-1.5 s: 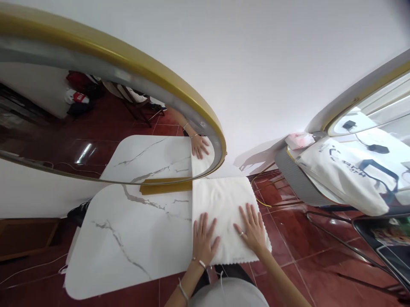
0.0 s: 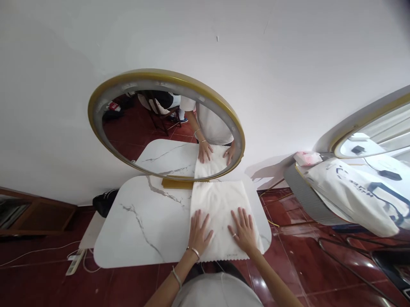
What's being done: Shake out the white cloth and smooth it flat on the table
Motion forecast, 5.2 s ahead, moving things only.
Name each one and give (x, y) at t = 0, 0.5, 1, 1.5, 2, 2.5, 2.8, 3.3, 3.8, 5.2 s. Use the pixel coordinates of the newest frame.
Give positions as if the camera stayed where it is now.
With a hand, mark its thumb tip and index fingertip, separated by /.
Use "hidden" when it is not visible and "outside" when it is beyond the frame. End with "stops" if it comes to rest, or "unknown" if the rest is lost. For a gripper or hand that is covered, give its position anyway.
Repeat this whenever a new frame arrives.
white cloth: (222, 220) (217, 218) (185, 217) (195, 218) (173, 220) (144, 219) (140, 223) (149, 209) (138, 221) (160, 219)
left hand: (209, 225)/(209, 211) (205, 197)/(201, 185) (177, 198)/(174, 186) (202, 201)/(202, 187) unknown
right hand: (230, 225)/(233, 211) (220, 241)/(216, 223) (184, 250)/(178, 231) (193, 252)/(187, 234) (166, 260)/(157, 244) (133, 242)/(132, 227) (154, 201)/(158, 189) (163, 180)/(168, 177) (151, 197)/(156, 187) (159, 216)/(162, 203)

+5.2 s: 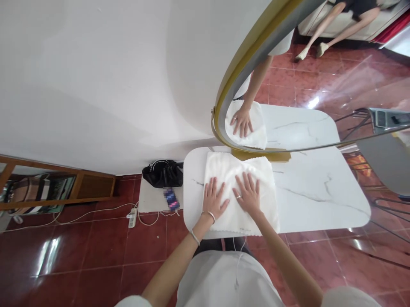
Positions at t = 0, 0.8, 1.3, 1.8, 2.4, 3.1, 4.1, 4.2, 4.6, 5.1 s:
white cloth: (239, 193) (216, 196) (271, 197) (287, 200) (252, 209) (324, 200) outside outside (330, 87) (328, 94)
left hand: (227, 200)/(224, 183) (206, 205)/(205, 190) (265, 204)/(265, 187) (278, 206)/(278, 191) (223, 191)/(218, 184) (353, 188)/(386, 176) unknown
right hand: (234, 189)/(235, 176) (219, 181)/(222, 166) (280, 182)/(284, 169) (295, 187)/(298, 175) (256, 198)/(259, 185) (295, 194)/(318, 180) unknown

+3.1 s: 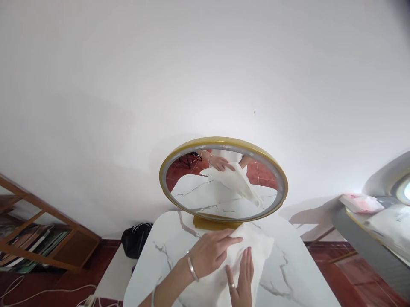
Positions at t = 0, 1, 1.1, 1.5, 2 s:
white cloth: (231, 266) (222, 172) (218, 172) (198, 183) (191, 186)
left hand: (224, 245)/(245, 239) (210, 148)/(208, 137) (203, 148)/(202, 138) (171, 177)/(164, 165) (165, 166)/(166, 162)
right hand: (229, 268)/(245, 251) (227, 164)/(242, 149) (221, 163)/(234, 148) (193, 183)/(183, 173) unknown

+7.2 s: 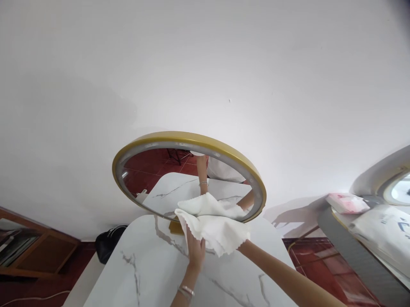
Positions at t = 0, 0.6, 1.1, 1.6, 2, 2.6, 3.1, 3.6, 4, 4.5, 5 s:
white cloth: (215, 231) (205, 176) (237, 210) (232, 249) (223, 262) (212, 281) (209, 283) (241, 294) (290, 304) outside outside
left hand: (201, 233)/(194, 221) (194, 160)/(200, 149) (268, 209)/(279, 209) (224, 273)/(232, 273) (211, 294)/(214, 289) outside/(187, 299) outside/(195, 296) outside/(223, 290) (232, 293)/(225, 299) outside outside

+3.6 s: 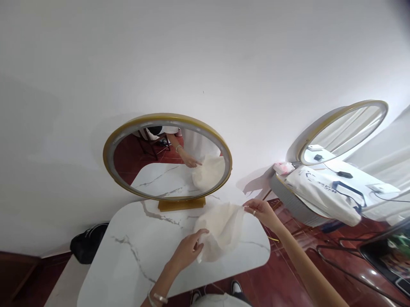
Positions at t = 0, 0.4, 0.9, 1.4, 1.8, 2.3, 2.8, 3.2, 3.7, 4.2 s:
white cloth: (219, 229) (246, 220) (265, 221) (285, 281) (243, 248) (238, 238) (238, 239) (235, 232) (228, 220) (233, 230)
left hand: (202, 245)/(208, 235) (213, 224)/(209, 231) (219, 221)/(213, 222) (215, 280)/(218, 292) (207, 218)/(210, 216) (211, 217)/(212, 207) (217, 219)/(212, 207) (216, 208)/(206, 200) (212, 195)/(212, 193) (222, 212)/(219, 201)
right hand: (244, 207)/(243, 210) (280, 200)/(276, 199) (306, 197)/(306, 196) (337, 245)/(334, 238) (255, 200)/(259, 201) (240, 202)/(241, 193) (227, 218)/(225, 206) (222, 210)/(221, 200) (216, 196)/(215, 190) (231, 209)/(230, 199)

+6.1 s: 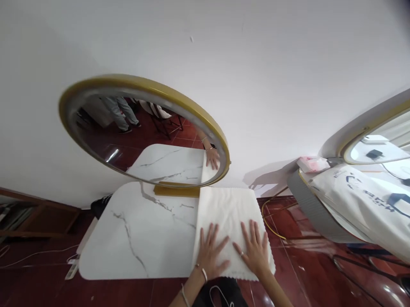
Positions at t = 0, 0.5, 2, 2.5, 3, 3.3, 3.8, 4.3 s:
white cloth: (232, 231) (215, 234) (169, 232) (180, 233) (161, 233) (143, 233) (132, 235) (143, 219)
left hand: (228, 260)/(227, 236) (210, 267)/(211, 244) (166, 208)/(166, 194) (188, 214)/(195, 203) (174, 213)/(180, 201) (156, 213)/(161, 201) (143, 206)/(143, 193) (147, 192)/(149, 183)
right hand: (235, 241)/(243, 223) (219, 245)/(224, 229) (152, 280)/(149, 251) (166, 279)/(161, 253) (145, 281)/(140, 254) (122, 281)/(119, 255) (145, 209)/(149, 195) (153, 190)/(162, 185)

